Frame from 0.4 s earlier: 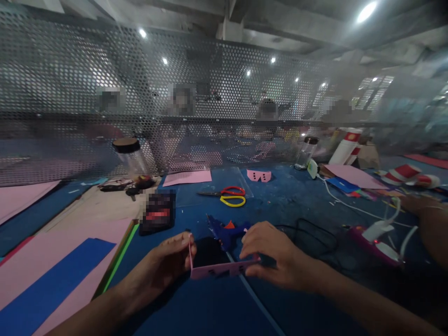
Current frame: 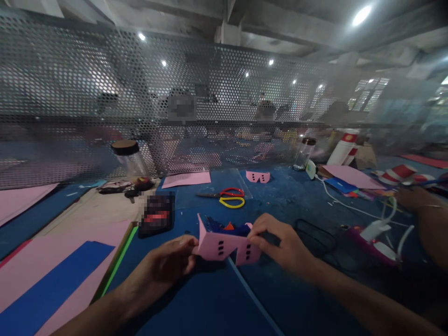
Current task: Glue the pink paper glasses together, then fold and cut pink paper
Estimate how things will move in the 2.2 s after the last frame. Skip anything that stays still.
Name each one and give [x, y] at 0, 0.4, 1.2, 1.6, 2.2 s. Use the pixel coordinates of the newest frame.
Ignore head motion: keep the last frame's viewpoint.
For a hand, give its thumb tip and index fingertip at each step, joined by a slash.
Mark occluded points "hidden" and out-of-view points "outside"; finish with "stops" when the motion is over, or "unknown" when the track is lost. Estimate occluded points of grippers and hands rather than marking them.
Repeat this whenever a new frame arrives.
pink paper glasses: [228, 246] [239, 225] [257, 173] [257, 176] [258, 177]
right hand: [252, 239]/[250, 243] [258, 220]/[257, 224] [263, 164]/[263, 158] [263, 170]/[264, 165] [264, 169]/[265, 163]

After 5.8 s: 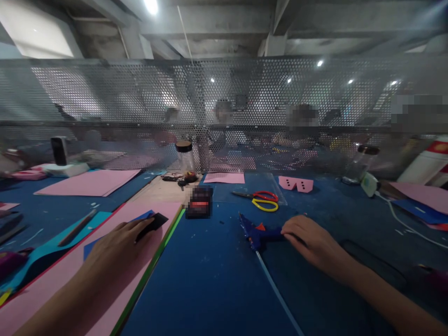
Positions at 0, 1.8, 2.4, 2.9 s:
large pink paper sheet: [112, 285] [112, 285] [104, 284] [84, 278]

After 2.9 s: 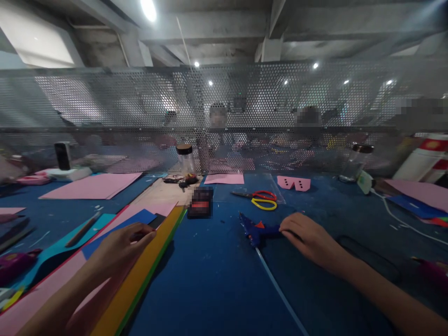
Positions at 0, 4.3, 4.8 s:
large pink paper sheet: [94, 275] hidden [193, 267]
right hand: [287, 232]/[281, 233] [281, 235]/[271, 229] [282, 236]/[272, 230]

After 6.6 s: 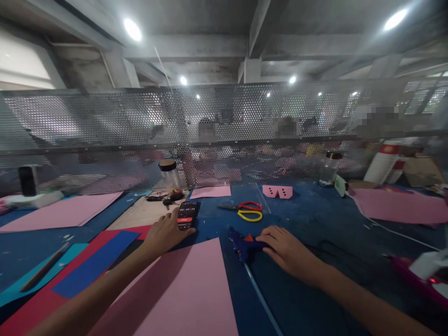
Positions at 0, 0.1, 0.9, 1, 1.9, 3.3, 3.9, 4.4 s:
black smartphone: [186, 216] [187, 216] [187, 209] [186, 209] [183, 214] [148, 212] [151, 206] [150, 207]
left hand: [193, 227]/[181, 210] [195, 227]/[182, 209] [187, 218]/[176, 202] [186, 218]/[175, 202] [184, 224]/[174, 207] [151, 221]/[134, 212] [158, 215]/[138, 205] [149, 216]/[143, 206]

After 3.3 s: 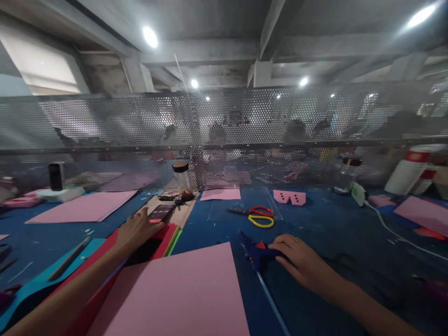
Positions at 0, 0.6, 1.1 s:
left hand: [163, 221]/[149, 211] [170, 215]/[152, 204] [163, 216]/[158, 205]

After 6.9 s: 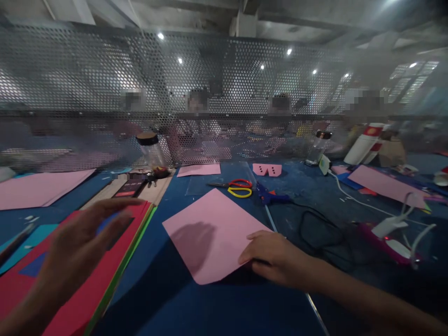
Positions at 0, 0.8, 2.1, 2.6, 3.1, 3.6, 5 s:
large pink paper sheet: [214, 233] [197, 244] [193, 241] [193, 241] [192, 242] [192, 240] [187, 243]
right hand: [252, 263]/[241, 266] [245, 248]/[254, 255] [253, 244]/[250, 237] [252, 245]/[250, 237] [255, 241]/[252, 237] [263, 228]/[261, 234] [260, 239]/[251, 233]

